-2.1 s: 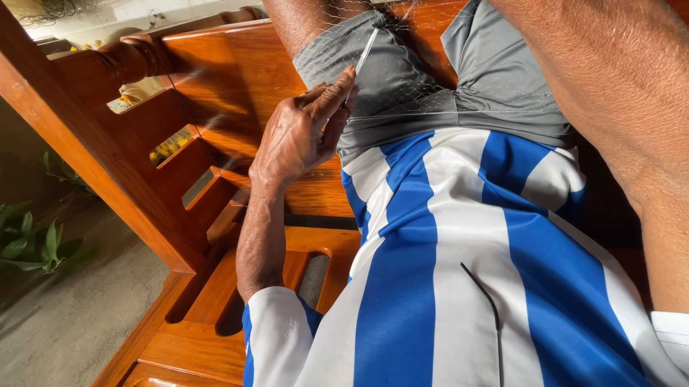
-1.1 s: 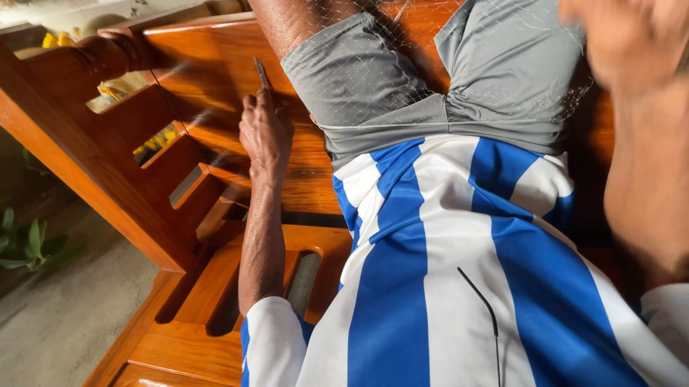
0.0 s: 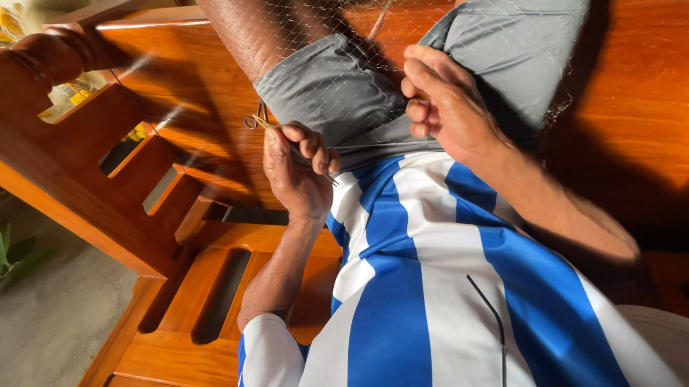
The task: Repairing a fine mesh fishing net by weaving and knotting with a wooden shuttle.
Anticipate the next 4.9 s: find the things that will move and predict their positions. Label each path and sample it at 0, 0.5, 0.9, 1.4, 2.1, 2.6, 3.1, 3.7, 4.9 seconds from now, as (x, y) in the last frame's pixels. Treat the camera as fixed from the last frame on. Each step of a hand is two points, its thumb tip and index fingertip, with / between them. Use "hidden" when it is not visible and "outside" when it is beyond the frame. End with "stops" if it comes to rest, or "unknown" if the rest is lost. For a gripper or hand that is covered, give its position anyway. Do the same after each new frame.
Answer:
wooden netting shuttle: (293, 148) (340, 129) (355, 107) (361, 106) (340, 153) (362, 184) (364, 183) (361, 185) (389, 170)
fine mesh fishing net: (377, 59) (372, 67) (374, 63) (383, 63) (372, 87) (373, 96) (374, 93) (377, 94) (367, 95)
left hand: (272, 136)/(297, 138) (366, 125)/(368, 121) (389, 96)/(396, 97) (399, 103)/(402, 104) (370, 153)/(372, 158) (386, 180)/(384, 172) (388, 184)/(387, 171) (388, 185)/(385, 174) (393, 171)/(396, 144)
right hand: (408, 63)/(404, 49) (415, 94)/(411, 99) (412, 93)/(415, 105) (416, 89)/(411, 90) (404, 97)/(410, 108) (404, 103)/(409, 111) (404, 102)/(409, 108) (406, 100)/(407, 102) (395, 102)/(409, 87)

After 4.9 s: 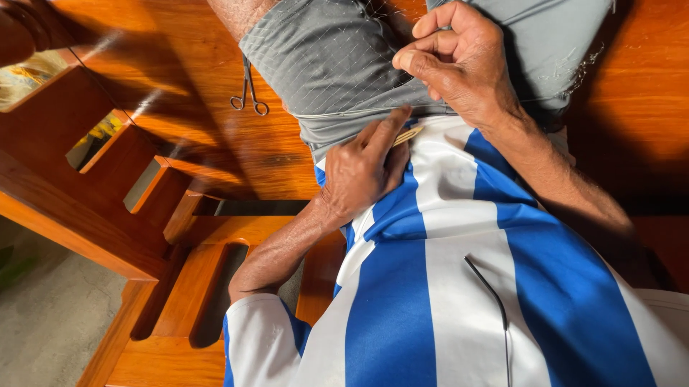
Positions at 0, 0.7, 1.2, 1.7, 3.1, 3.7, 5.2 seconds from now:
wooden netting shuttle: (401, 139) (410, 157) (404, 151) hidden (369, 196) hidden (429, 109)
fine mesh fishing net: (371, 52) (367, 47) (368, 41) (378, 36) (365, 13) stops
left hand: (405, 140)/(408, 107) (397, 139)/(407, 130) (389, 133)/(403, 120) (376, 189)/(397, 128) (325, 191)/(363, 181) (400, 163)/(412, 122) (467, 139)/(464, 89)
right hand: (405, 56)/(421, 37) (391, 67)/(404, 41) (395, 56)/(416, 35) (402, 189)/(386, 126) (390, 208)/(376, 197) (487, 100)/(461, 100) (476, 111)/(464, 116)

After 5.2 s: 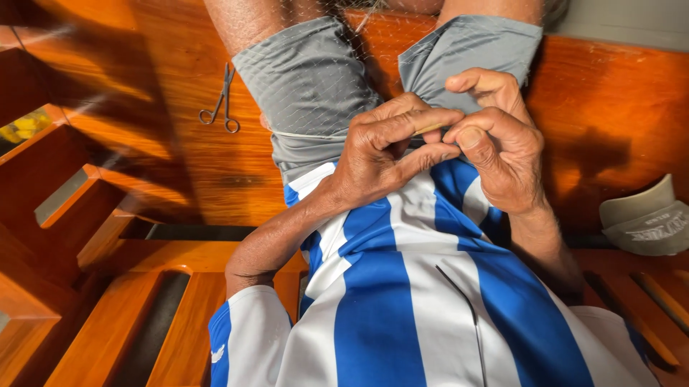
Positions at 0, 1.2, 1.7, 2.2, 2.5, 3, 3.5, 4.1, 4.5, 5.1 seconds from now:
wooden netting shuttle: (427, 128) hidden (271, 84) (281, 162) (290, 156) (189, 59) (309, 54) (333, 62) (348, 63) (512, 173)
fine mesh fishing net: (361, 59) (361, 59) (363, 20) (370, 16) (371, 18) (358, 56) (357, 56) (360, 56) (363, 54) (351, 70)
left hand: (455, 154)/(457, 114) (489, 128)/(486, 124) (330, 76)/(348, 81) (339, 122)/(343, 118) (344, 118)/(352, 114) (186, 49)/(226, 23) (309, 48)/(302, 50) (333, 51)/(321, 57) (351, 56)/(357, 55) (528, 193)/(531, 200)
right hand: (465, 131)/(449, 139) (527, 145)/(501, 87) (533, 58)/(529, 58) (467, 118)/(464, 46) (471, 91)/(456, 69) (388, 107)/(389, 110) (359, 93)/(365, 102) (364, 100)/(366, 102) (364, 95)/(370, 98) (388, 117)/(382, 119)

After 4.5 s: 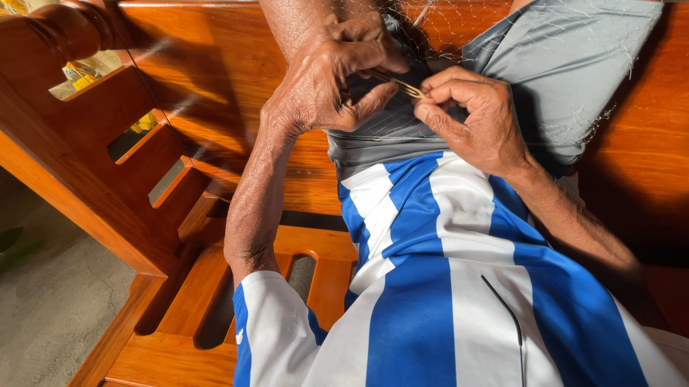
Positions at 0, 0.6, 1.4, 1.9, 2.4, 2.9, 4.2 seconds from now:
wooden netting shuttle: (394, 82) (580, 207) (399, 162) (407, 104) (405, 108) (403, 111) hidden
fine mesh fishing net: (422, 54) (403, 75) (408, 53) (421, 22) (419, 36) (422, 39) (422, 75)
left hand: (397, 75)/(404, 73) (597, 235)/(602, 241) (400, 141)/(399, 143) (411, 96)/(400, 65) (434, 189)/(431, 191) (403, 119)/(404, 120) (413, 32)/(422, 2)
right hand: (416, 105)/(423, 107) (442, 128)/(435, 129) (432, 105)/(430, 110) (431, 103)/(425, 103) (431, 95)/(428, 100) (435, 97)/(433, 104) (427, 68)/(427, 73)

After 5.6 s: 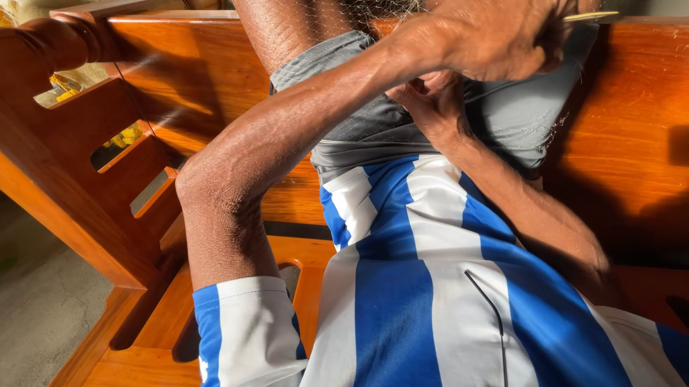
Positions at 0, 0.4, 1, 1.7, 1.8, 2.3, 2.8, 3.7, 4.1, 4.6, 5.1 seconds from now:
wooden netting shuttle: (576, 17) hidden hidden (373, 111) (373, 111) (398, 84) (334, 24) (438, 31) (517, 36) (561, 48) (330, 13)
fine mesh fishing net: (382, 27) (374, 90) (406, 57) (385, 69) (385, 70) (392, 39) (397, 65) (405, 25) (360, 35) (376, 33) (412, 67)
right hand: (387, 86)/(419, 100) (387, 111)/(390, 81) (403, 81)/(403, 95) (403, 85)/(399, 99) (403, 85)/(399, 100) (399, 86)/(396, 91) (410, 84)/(403, 88) (405, 101)/(424, 97) (405, 116)/(410, 126) (413, 102)/(416, 123) (418, 80)/(421, 91)

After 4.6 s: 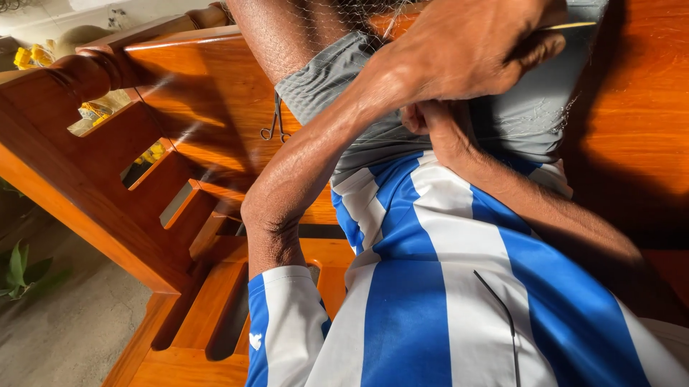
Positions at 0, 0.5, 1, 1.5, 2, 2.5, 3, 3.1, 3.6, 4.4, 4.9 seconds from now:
wooden netting shuttle: (554, 28) (310, 22) (353, 61) (354, 52) (411, 105) (351, 165) (493, 152) (526, 126) (397, 29) (355, 55) (426, 110)
fine mesh fishing net: (366, 32) (404, 63) (397, 58) (397, 57) (392, 38) (384, 68) (380, 64) (379, 63) (404, 65) (401, 59) (401, 36)
left hand: (563, 41)/(532, 43) (380, 45)/(396, 22) (352, 69)/(376, 53) (368, 63)/(382, 52) (407, 106)/(423, 85) (344, 178)/(350, 156) (483, 176)/(510, 188) (517, 154)/(551, 169) (387, 28)/(423, 13) (362, 49)/(379, 30) (403, 120)/(434, 78)
right hand: (410, 98)/(416, 119) (411, 76)/(416, 86) (416, 73)/(415, 85) (418, 73)/(417, 85) (413, 81)/(410, 79) (418, 72)/(416, 84) (414, 108)/(405, 96) (417, 108)/(407, 94) (424, 80)/(413, 99) (422, 79)/(409, 106) (419, 84)/(410, 101)

